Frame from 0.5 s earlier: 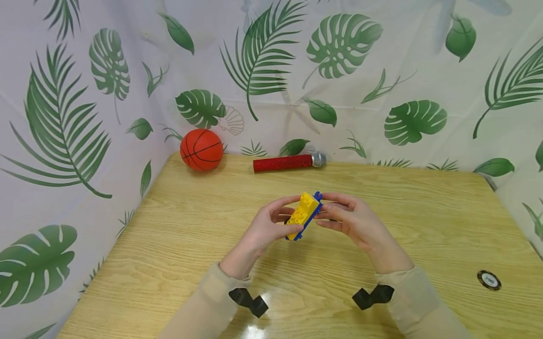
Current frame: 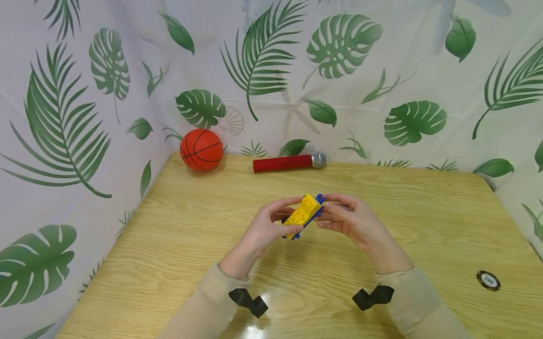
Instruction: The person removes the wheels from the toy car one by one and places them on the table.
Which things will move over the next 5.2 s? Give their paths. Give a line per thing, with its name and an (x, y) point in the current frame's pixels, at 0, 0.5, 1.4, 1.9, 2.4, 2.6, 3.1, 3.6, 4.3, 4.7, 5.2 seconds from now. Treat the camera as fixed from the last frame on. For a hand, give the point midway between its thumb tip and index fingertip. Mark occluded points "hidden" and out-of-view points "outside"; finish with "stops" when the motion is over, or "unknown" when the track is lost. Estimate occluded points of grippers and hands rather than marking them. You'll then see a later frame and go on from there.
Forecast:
black toy wheel: hidden (307, 198) (308, 200) (312, 201) (313, 201) (314, 201) (314, 203) (314, 206) (313, 210) (314, 212) (315, 217)
black toy wheel: hidden (284, 219) (284, 218) (284, 214) (283, 211) (282, 209) (281, 204) (281, 197) (285, 194) (286, 193) (290, 194)
left hand: (308, 208) (309, 210) (308, 211) (307, 210) (304, 209) (303, 210) (300, 206) (296, 203) (293, 200) (294, 198) (294, 195)
right hand: (325, 199) (326, 199) (328, 200) (329, 201) (330, 202) (331, 202) (329, 208) (327, 213) (322, 209) stops

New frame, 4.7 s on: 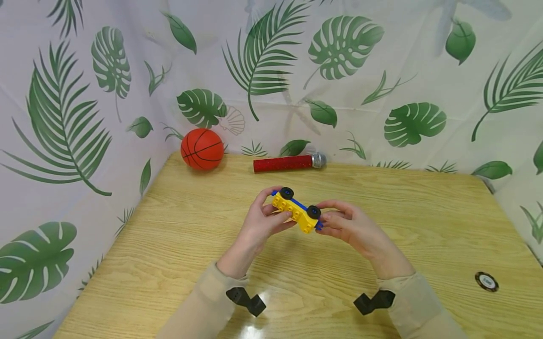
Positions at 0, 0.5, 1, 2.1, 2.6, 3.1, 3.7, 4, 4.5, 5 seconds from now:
black toy wheel: (314, 212) (315, 217) (315, 219) (315, 222) (314, 224) stops
black toy wheel: (287, 193) (290, 194) (292, 194) (295, 195) stops
right hand: (322, 208) (321, 209) (319, 211) (317, 216) (317, 218) stops

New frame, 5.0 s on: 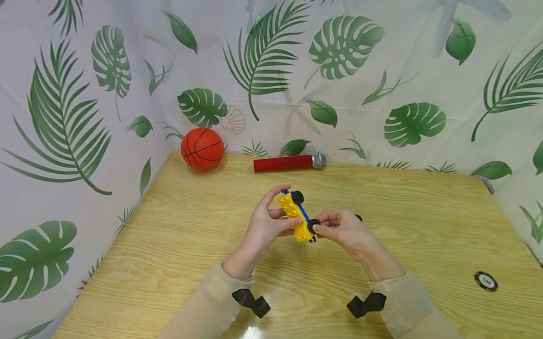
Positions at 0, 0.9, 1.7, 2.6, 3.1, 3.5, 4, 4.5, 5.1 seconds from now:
yellow and blue toy car: (297, 216) (299, 217) (299, 216) (303, 215) (305, 215) (308, 216) (309, 217) (304, 214) (303, 213)
black toy wheel: (297, 198) (299, 199) (299, 197) (310, 196) (312, 196) (315, 197) (316, 199) (308, 193) (308, 192)
left hand: (302, 198) (304, 200) (302, 198) (310, 203) (315, 211) (314, 212) (314, 212) (310, 208) (309, 207)

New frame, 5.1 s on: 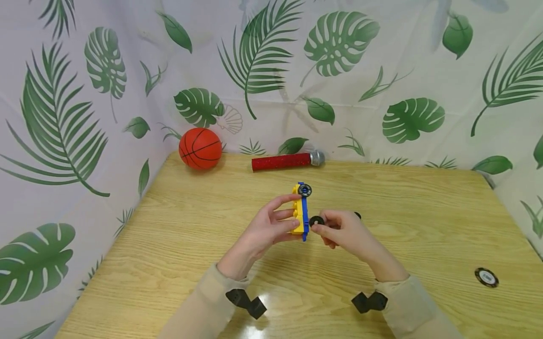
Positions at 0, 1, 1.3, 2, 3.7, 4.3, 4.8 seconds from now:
black toy wheel: (316, 223) (344, 212) (354, 210) (365, 210) (381, 215) (378, 216) (376, 218)
right hand: (322, 226) (338, 210) (348, 203) (360, 205) (377, 210) stops

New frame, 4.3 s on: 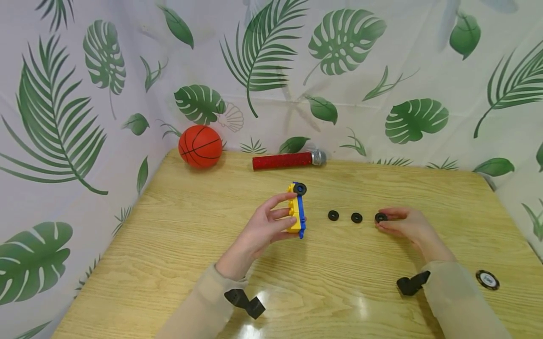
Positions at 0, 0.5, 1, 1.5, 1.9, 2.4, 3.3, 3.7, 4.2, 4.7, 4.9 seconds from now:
yellow and blue toy car: (297, 211) (296, 212) (296, 212) (298, 214) (298, 216) (300, 218) (306, 224) (306, 226) (308, 229) (306, 227) (305, 225)
black toy wheel: (300, 189) (299, 189) (299, 191) (303, 194) (303, 197) (304, 199) (312, 205) stops
left hand: (303, 203) (302, 204) (301, 203) (301, 202) (303, 202) (303, 202) (308, 207) stops
right hand: (378, 212) (377, 214) (381, 208) (376, 199) (365, 195) (346, 193) (322, 198) (319, 200) (320, 204) stops

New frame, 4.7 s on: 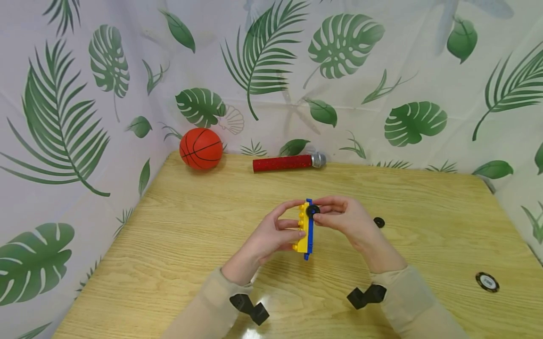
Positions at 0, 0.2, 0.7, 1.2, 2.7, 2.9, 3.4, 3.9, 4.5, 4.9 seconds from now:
black toy wheel: (313, 212) (312, 211) (313, 212) (316, 214) (325, 211) (325, 211) (328, 210) (337, 208) (345, 205) (353, 205)
right hand: (318, 206) (318, 206) (317, 208) (321, 212) (324, 208) (324, 207) (326, 206) (335, 203) (344, 201) (352, 200)

